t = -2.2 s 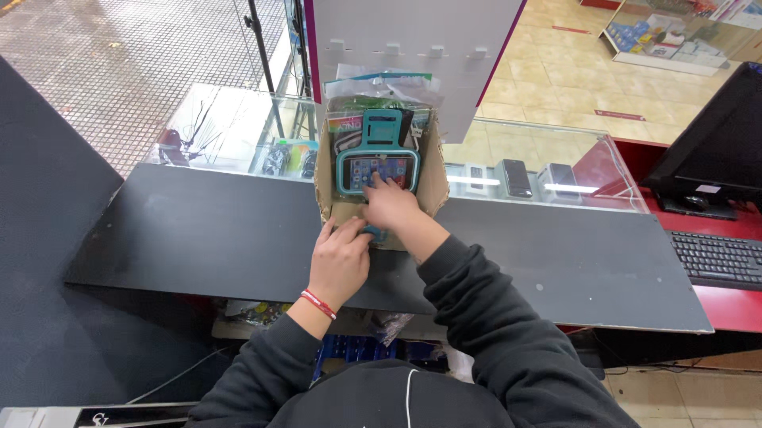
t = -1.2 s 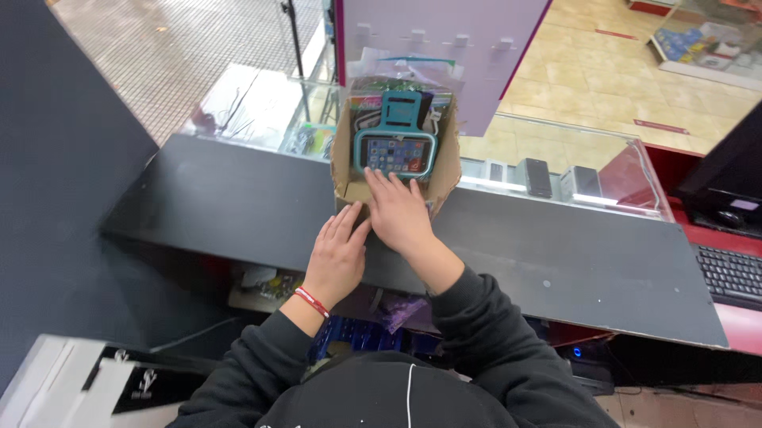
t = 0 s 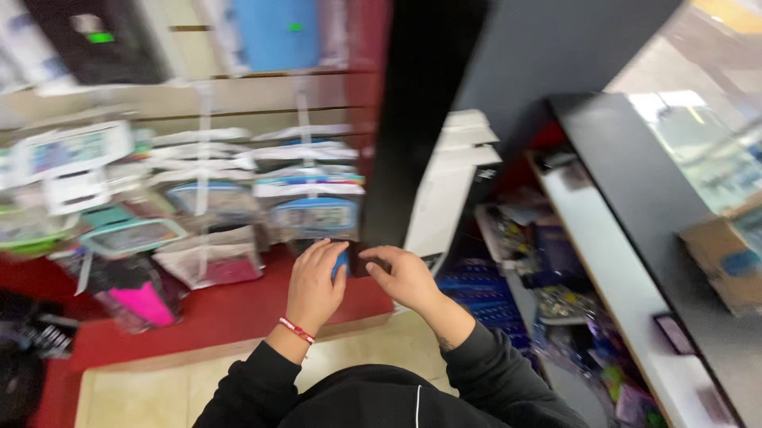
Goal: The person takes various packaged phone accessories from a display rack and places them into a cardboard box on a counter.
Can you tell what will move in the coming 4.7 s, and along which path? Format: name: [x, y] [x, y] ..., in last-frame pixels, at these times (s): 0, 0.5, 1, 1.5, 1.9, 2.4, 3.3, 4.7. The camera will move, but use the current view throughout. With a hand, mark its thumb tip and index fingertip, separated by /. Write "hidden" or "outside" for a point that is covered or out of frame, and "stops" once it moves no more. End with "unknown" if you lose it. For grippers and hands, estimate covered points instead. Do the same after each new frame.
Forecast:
light blue phone armband in clear bag: [212, 201] [212, 201] [222, 197] [214, 240] [248, 245] [384, 276] [682, 346] outside
left hand: [345, 267]/[349, 244] [194, 252]/[191, 224] [181, 246]/[186, 226] [181, 244]/[173, 211] [229, 236]/[219, 231] [357, 252]/[360, 245] [628, 298]/[644, 298] outside
right hand: [369, 266]/[362, 256] [235, 224]/[228, 197] [244, 194]/[241, 181] [254, 220]/[245, 217] [292, 226]/[281, 225] [430, 289]/[433, 276] [673, 376]/[732, 367] [697, 272]/[761, 261]

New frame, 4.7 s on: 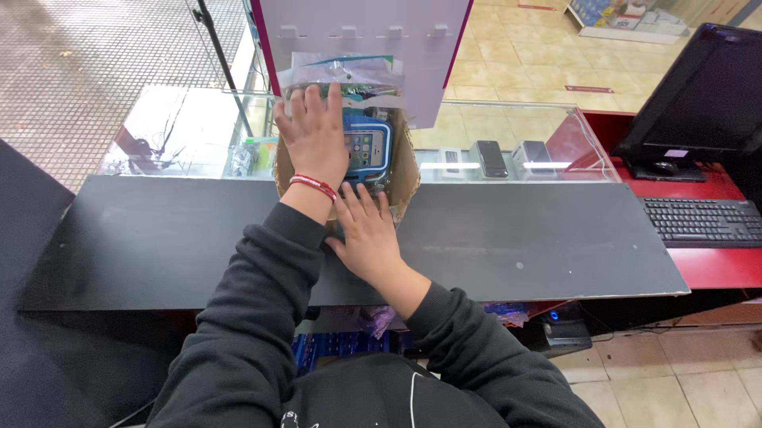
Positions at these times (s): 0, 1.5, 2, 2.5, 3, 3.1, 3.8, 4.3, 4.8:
light blue phone armband in clear bag: [357, 140] [348, 181] stops
left hand: [323, 133]/[333, 88] outside outside outside outside outside unknown
right hand: [330, 241]/[335, 194] outside outside unknown

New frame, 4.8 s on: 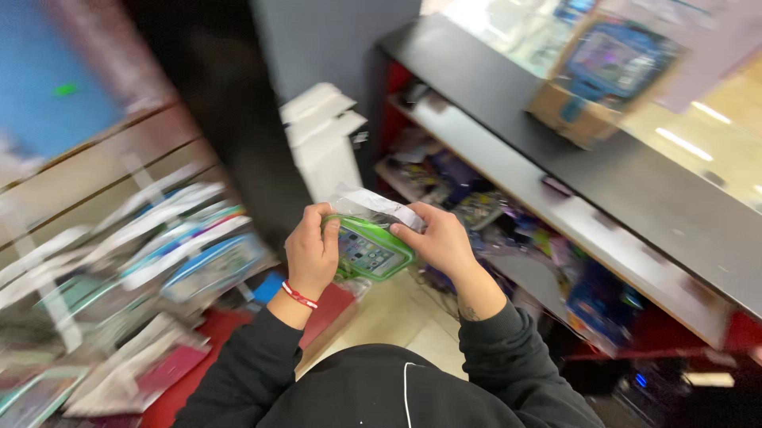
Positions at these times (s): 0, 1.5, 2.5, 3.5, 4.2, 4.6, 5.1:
green phone armband in clear bag: [370, 241] [630, 59] [613, 69] [620, 62] stops
left hand: [333, 218]/[332, 213] [602, 35]/[616, 16] [586, 108]/[595, 102] [426, 212]/[430, 210] [174, 338]/[177, 326] [74, 388]/[78, 374] [59, 387]/[65, 373]
right hand: [394, 230]/[400, 217] [550, 117]/[574, 95] [553, 121]/[577, 100] [433, 220]/[428, 212] [196, 328]/[185, 325] [85, 300]/[65, 272] [69, 274]/[57, 246]

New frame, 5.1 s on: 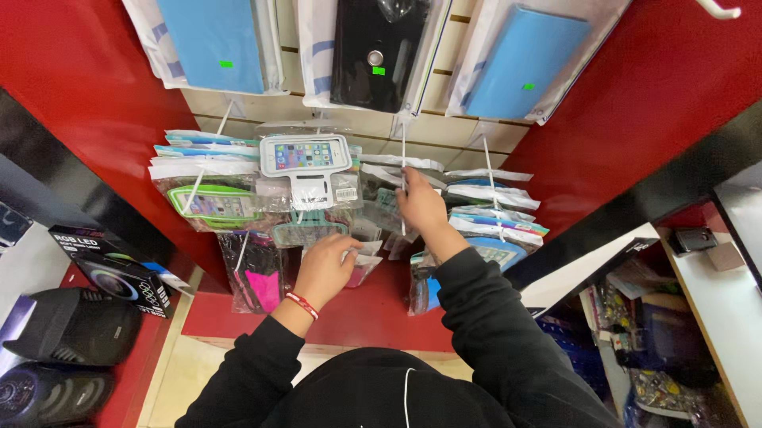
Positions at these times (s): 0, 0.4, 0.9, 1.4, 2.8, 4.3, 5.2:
teal phone armband in clear bag: [388, 207] [391, 240] [393, 263] [473, 298] outside outside outside
left hand: [354, 254]/[361, 249] [356, 255]/[361, 250] [372, 266]/[356, 223] [453, 279]/[459, 277] outside outside outside
right hand: [398, 192]/[404, 170] [397, 221]/[396, 222] [409, 249]/[408, 248] [502, 307]/[506, 293] outside outside outside

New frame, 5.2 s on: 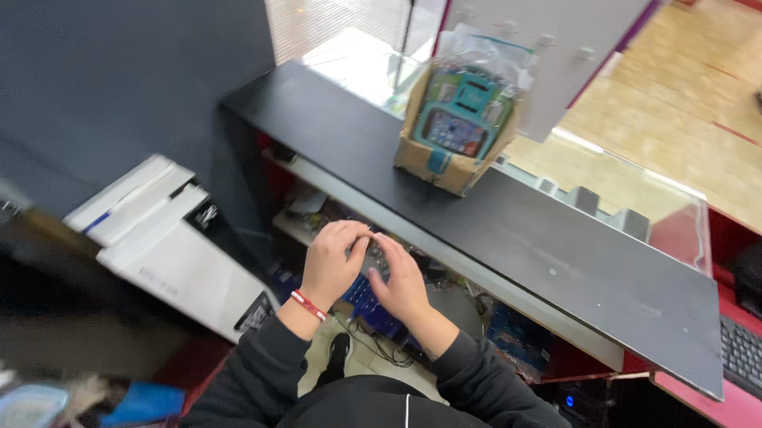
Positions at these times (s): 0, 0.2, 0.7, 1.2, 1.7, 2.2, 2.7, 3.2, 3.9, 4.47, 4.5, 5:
dark blue phone armband in clear bag: outside outside outside outside outside outside outside outside outside [366, 329] [370, 324] [438, 175]
left hand: [365, 237]/[372, 238] [326, 296]/[330, 296] outside/[148, 424] outside outside outside outside outside [105, 427]/[72, 391] [334, 304]/[334, 300] [341, 300]/[341, 297] [395, 161]/[389, 159]
right hand: [372, 270]/[374, 235] [330, 314]/[323, 282] [170, 425]/[149, 418] outside outside outside outside outside [133, 419]/[124, 410] [403, 299]/[400, 291] [411, 295]/[409, 288] [452, 252]/[455, 223]

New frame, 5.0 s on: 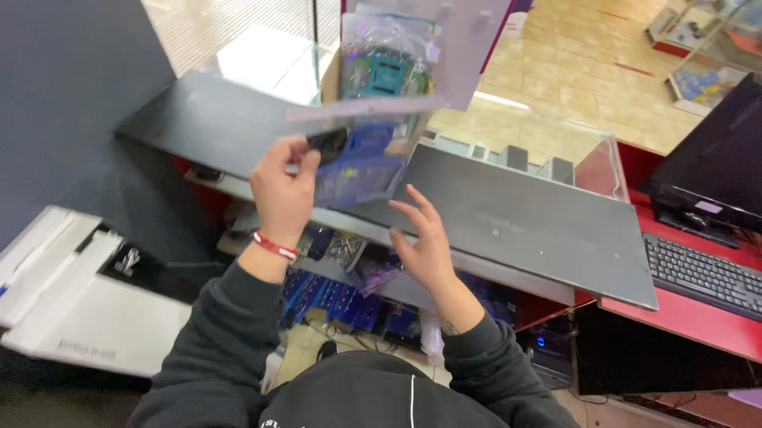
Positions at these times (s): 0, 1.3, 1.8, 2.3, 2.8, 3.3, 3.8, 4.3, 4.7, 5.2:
dark blue phone armband in clear bag: [360, 157] [388, 96] [384, 91] [379, 85] [373, 90] [373, 90] [373, 90] hidden hidden hidden
left hand: [313, 152]/[307, 150] [388, 129]/[392, 110] [383, 128]/[381, 109] [380, 127]/[373, 115] [366, 153]/[366, 132] [329, 247]/[331, 228] [215, 377]/[211, 359] outside outside outside
right hand: [395, 231]/[391, 202] [366, 150]/[372, 141] [374, 154]/[378, 135] [370, 144]/[373, 123] [363, 176]/[371, 143] [348, 257]/[347, 223] [251, 358]/[232, 347] outside outside outside

